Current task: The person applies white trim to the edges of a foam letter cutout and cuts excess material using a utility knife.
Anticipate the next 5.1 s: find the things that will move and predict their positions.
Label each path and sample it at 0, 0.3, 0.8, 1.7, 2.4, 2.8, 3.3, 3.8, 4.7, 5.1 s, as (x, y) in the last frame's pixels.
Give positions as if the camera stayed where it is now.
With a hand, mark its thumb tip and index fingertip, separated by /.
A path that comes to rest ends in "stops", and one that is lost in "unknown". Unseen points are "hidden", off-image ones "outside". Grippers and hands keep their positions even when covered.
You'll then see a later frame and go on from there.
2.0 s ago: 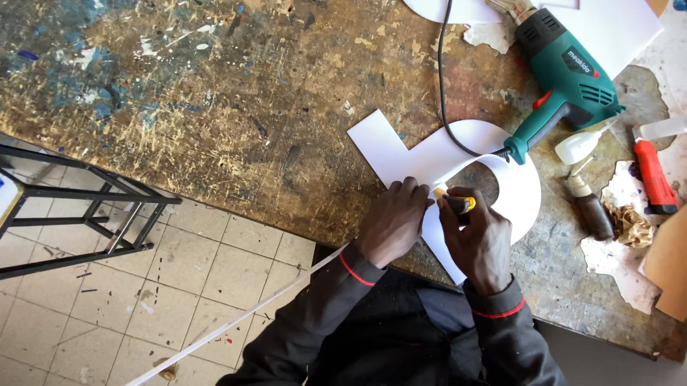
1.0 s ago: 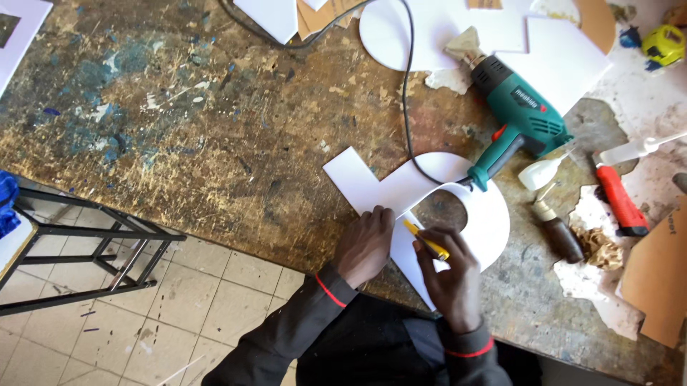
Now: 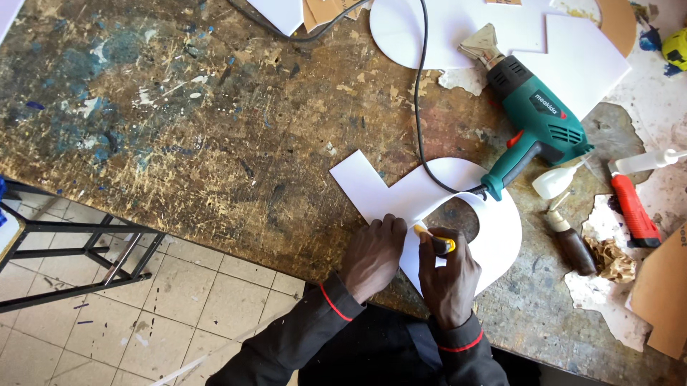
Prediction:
white foam letter P cutout: (424, 195) (424, 195) (424, 195) (424, 195) (424, 195) (420, 204) (414, 204) (425, 213) (427, 208) (429, 209)
yellow and black utility knife: (436, 240) (442, 234) (510, 248) (484, 250) (572, 266) (558, 297) stops
long white trim strip: (180, 371) (208, 363) outside outside (227, 375) (189, 340) (182, 298) (178, 256) (174, 310) (164, 235)
left hand: (394, 238)/(397, 235) (399, 239)/(403, 238) (396, 239)/(401, 230) (394, 237)/(400, 229) (371, 259)/(389, 236) (365, 251)/(375, 234) (360, 239)/(362, 227) (364, 215)/(370, 204) (379, 208)/(382, 198) (381, 202)/(380, 198)
right hand: (424, 236)/(431, 235) (420, 227)/(430, 224) (499, 250)/(514, 249) (475, 247)/(476, 242) (506, 286)/(558, 255) (388, 239)/(396, 230) (381, 230)/(391, 226) (394, 221)/(403, 223) (402, 210)/(408, 213) (408, 215)/(412, 218)

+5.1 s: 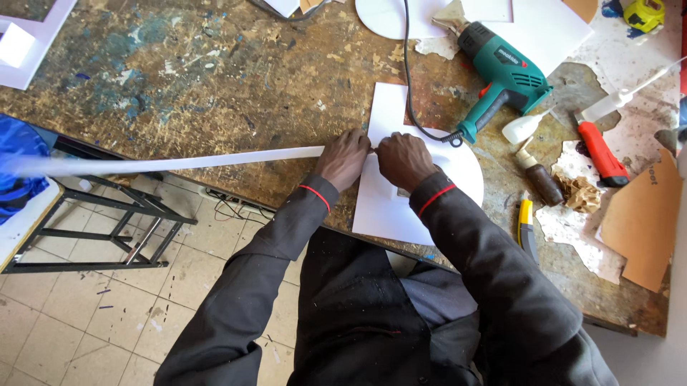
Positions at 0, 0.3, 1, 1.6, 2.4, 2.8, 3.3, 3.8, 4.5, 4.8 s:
long white trim strip: (177, 163) (177, 177) (182, 265) (184, 245) (188, 188) (188, 158) (190, 183) (180, 257) (198, 257) (200, 272)

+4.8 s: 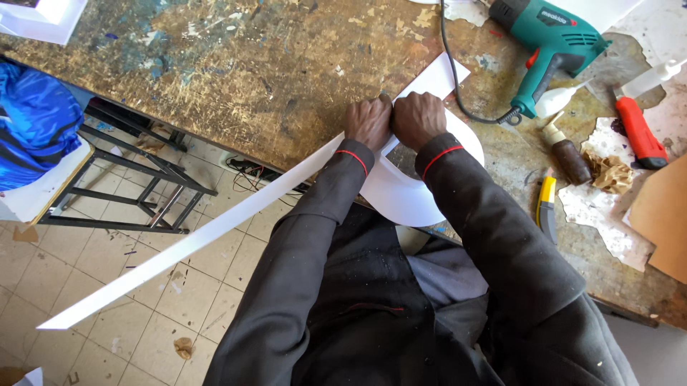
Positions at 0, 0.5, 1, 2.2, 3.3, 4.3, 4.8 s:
white foam letter P cutout: (423, 137) (422, 140) (424, 141) (432, 134) (432, 128) (407, 137) (415, 137)
long white trim strip: (215, 229) (216, 223) (202, 223) (215, 114) (225, 153) (215, 172) (187, 215)
left hand: (387, 115)/(381, 107) (386, 114)/(382, 107) (386, 125)/(386, 109) (370, 132)/(376, 123) (371, 153)/(371, 149) (354, 166)/(362, 159) (358, 161)/(370, 151)
right hand: (398, 114)/(405, 118) (399, 115)/(405, 116) (402, 117)/(409, 120) (397, 128)/(399, 130) (399, 136)/(397, 135) (375, 152)/(377, 155) (386, 148)/(388, 150)

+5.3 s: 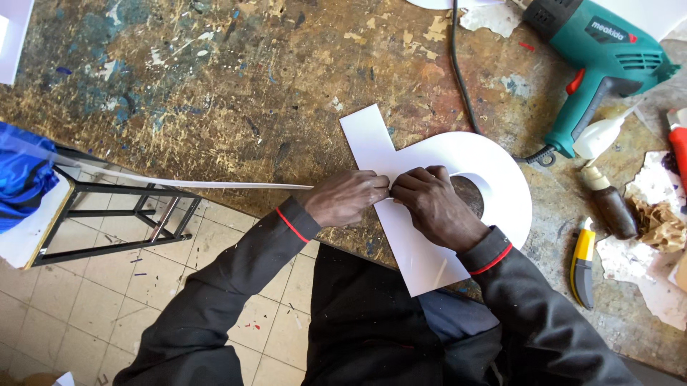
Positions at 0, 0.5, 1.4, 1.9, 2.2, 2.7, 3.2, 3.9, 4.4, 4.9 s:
white foam letter P cutout: (429, 177) (430, 177) (432, 178) (435, 179) (433, 177) (434, 183) (434, 183) (443, 173) (444, 174) (433, 176)
long white trim strip: (188, 184) (185, 156) (210, 49) (292, 28) (327, 21) (336, 37) (379, 64) outside outside outside
left hand: (361, 197)/(381, 199) (362, 191)/(372, 198) (373, 186)/(374, 196) (388, 186)/(378, 191) (381, 178)/(385, 183) (415, 175)/(414, 184) (454, 210)/(456, 211) (421, 210)/(431, 198) (421, 213)/(426, 197) (406, 210)/(404, 192)
right hand: (395, 201)/(397, 205) (398, 202)/(396, 204) (399, 202)/(396, 204) (404, 201)/(398, 205) (389, 209)/(396, 198) (428, 194)/(436, 174) (465, 204)/(454, 176) outside outside (564, 276)/(563, 262)

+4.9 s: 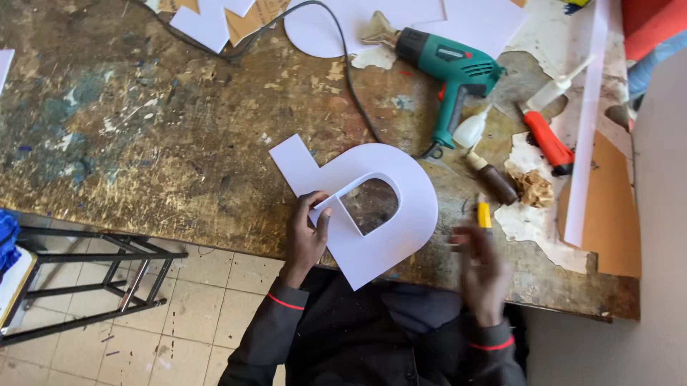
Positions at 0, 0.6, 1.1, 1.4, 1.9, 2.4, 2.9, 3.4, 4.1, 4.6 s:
white foam letter P cutout: (350, 180) (322, 194) (320, 193) (320, 187) stops
yellow and black utility knife: (484, 218) (484, 218) (484, 220) (470, 227) (396, 216) (392, 208) (234, 80) outside stops
left hand: (327, 209)/(326, 196) (319, 230)/(315, 212) (315, 234)/(316, 216) (315, 236)/(302, 212) (396, 216)/(406, 198) (399, 218)/(409, 196) (200, 108)/(197, 106) (247, 153)/(253, 146) (321, 163)/(326, 153) (355, 97)/(359, 96)
right hand: (464, 239)/(459, 227) (370, 201)/(368, 173) (480, 226)/(498, 209) (462, 235)/(473, 216) (401, 244)/(397, 212) (428, 210)/(422, 201) (421, 211)/(415, 205) (419, 210)/(414, 205) (414, 206)/(406, 203) (362, 93)/(358, 86)

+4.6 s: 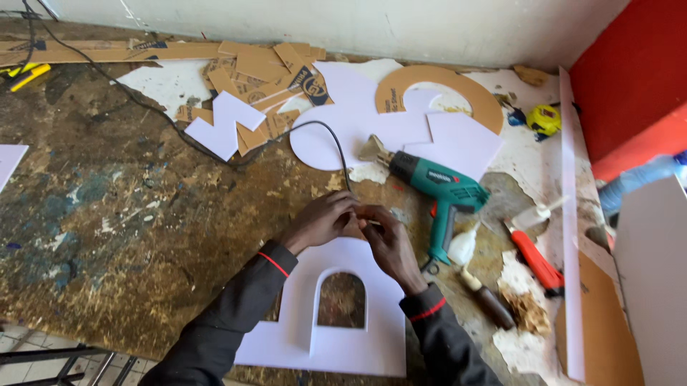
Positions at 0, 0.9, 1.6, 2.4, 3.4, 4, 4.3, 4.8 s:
long brown paper-backed strip: (161, 53) (161, 53) (165, 39) (185, 23) (249, 140) (270, 243) (253, 282) outside
left hand: (352, 217)/(356, 216) (323, 71)/(327, 60) (312, 58)/(303, 53) (335, 34)/(342, 24) (383, 290)/(381, 286) (340, 356)/(325, 301) (348, 350)/(335, 307) outside/(388, 376)
right hand: (359, 221)/(355, 211) (295, 159)/(292, 145) (301, 152)/(312, 122) (304, 151)/(305, 131) (366, 238)/(338, 237) (394, 366)/(373, 305) (404, 370)/(385, 335) (420, 318)/(420, 299)

